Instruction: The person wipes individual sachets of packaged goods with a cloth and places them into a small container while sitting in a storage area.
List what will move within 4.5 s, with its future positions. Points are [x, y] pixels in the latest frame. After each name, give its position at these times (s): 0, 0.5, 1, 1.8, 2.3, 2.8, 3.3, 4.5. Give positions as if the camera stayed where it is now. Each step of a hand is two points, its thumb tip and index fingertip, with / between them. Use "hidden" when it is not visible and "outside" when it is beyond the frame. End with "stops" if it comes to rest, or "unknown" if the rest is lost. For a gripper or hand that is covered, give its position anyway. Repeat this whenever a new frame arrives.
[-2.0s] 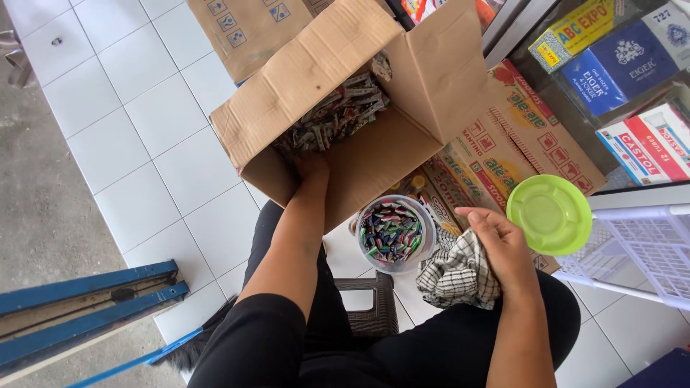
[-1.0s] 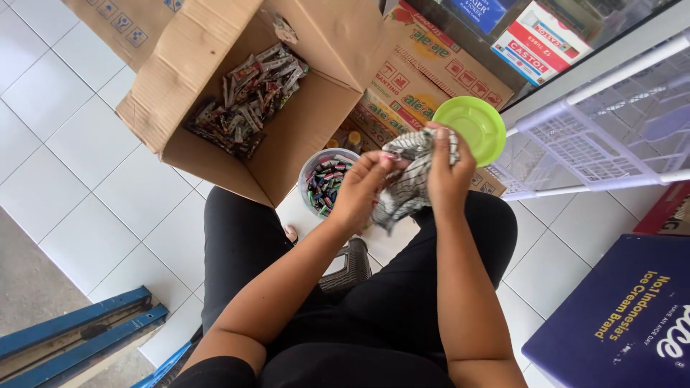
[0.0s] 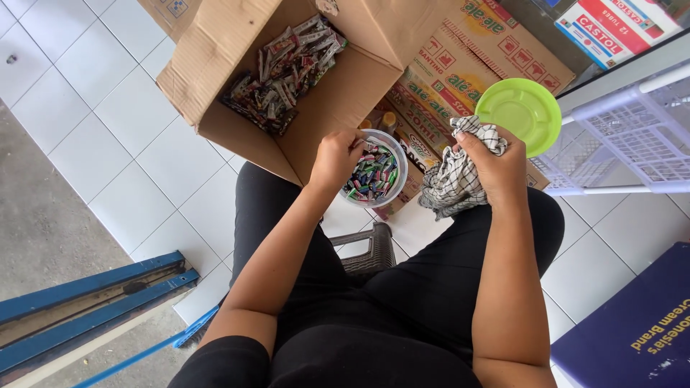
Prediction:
white checkered cloth: [458, 172] [460, 174] [455, 173] [458, 172] [459, 172] [458, 171] [457, 172] [436, 157]
left hand: [363, 144]/[362, 133] [353, 151]/[357, 139] [363, 174]/[362, 171] [350, 188]/[351, 193] [358, 193]/[360, 195] [364, 195]/[366, 196] [347, 173]/[350, 174] [377, 142]/[372, 127]
right hand: [460, 135]/[461, 128] [458, 136]/[459, 132] [451, 138]/[453, 136] [452, 137]/[456, 136] [451, 136]/[455, 136] [450, 137]/[455, 138] [452, 140]/[461, 141] [427, 142]/[432, 127]

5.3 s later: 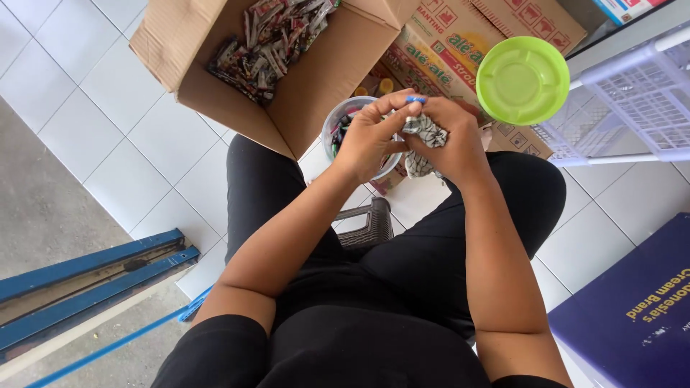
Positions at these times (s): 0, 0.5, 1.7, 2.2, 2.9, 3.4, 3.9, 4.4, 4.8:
white checkered cloth: [424, 140] [446, 137] [447, 147] [393, 177] [382, 189] [396, 182] [388, 188] [382, 190] [382, 177]
left hand: [407, 105]/[414, 101] [366, 172]/[372, 167] [358, 201]/[362, 187] [350, 192]/[350, 178] [343, 191]/[351, 175] [341, 188]/[353, 176] [352, 192]/[346, 167] [352, 192]/[347, 167] [355, 191]/[349, 160]
right hand: [411, 132]/[416, 108] [438, 114]/[451, 108] [434, 124]/[450, 115] [380, 174]/[386, 154] [365, 189]/[365, 175] [381, 181]/[380, 174] [367, 181]/[376, 171] [363, 182]/[370, 172] [372, 163]/[378, 155]

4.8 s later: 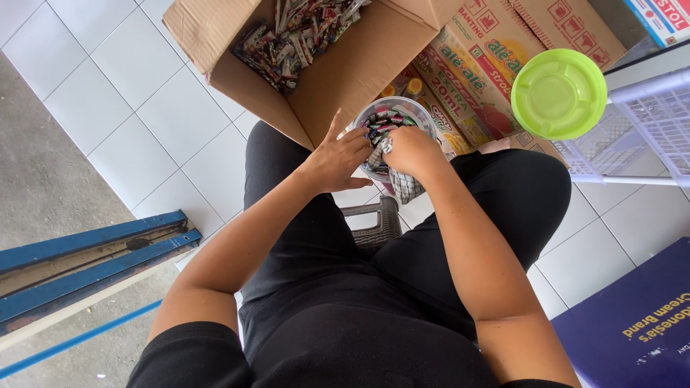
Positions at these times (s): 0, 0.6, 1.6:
white checkered cloth: [397, 172] [412, 166] [413, 160]
left hand: [369, 184]/[366, 152] [364, 176]/[365, 159] [355, 134]/[359, 126]
right hand: [389, 158]/[395, 150] [406, 160]/[406, 145] [396, 149]/[400, 124]

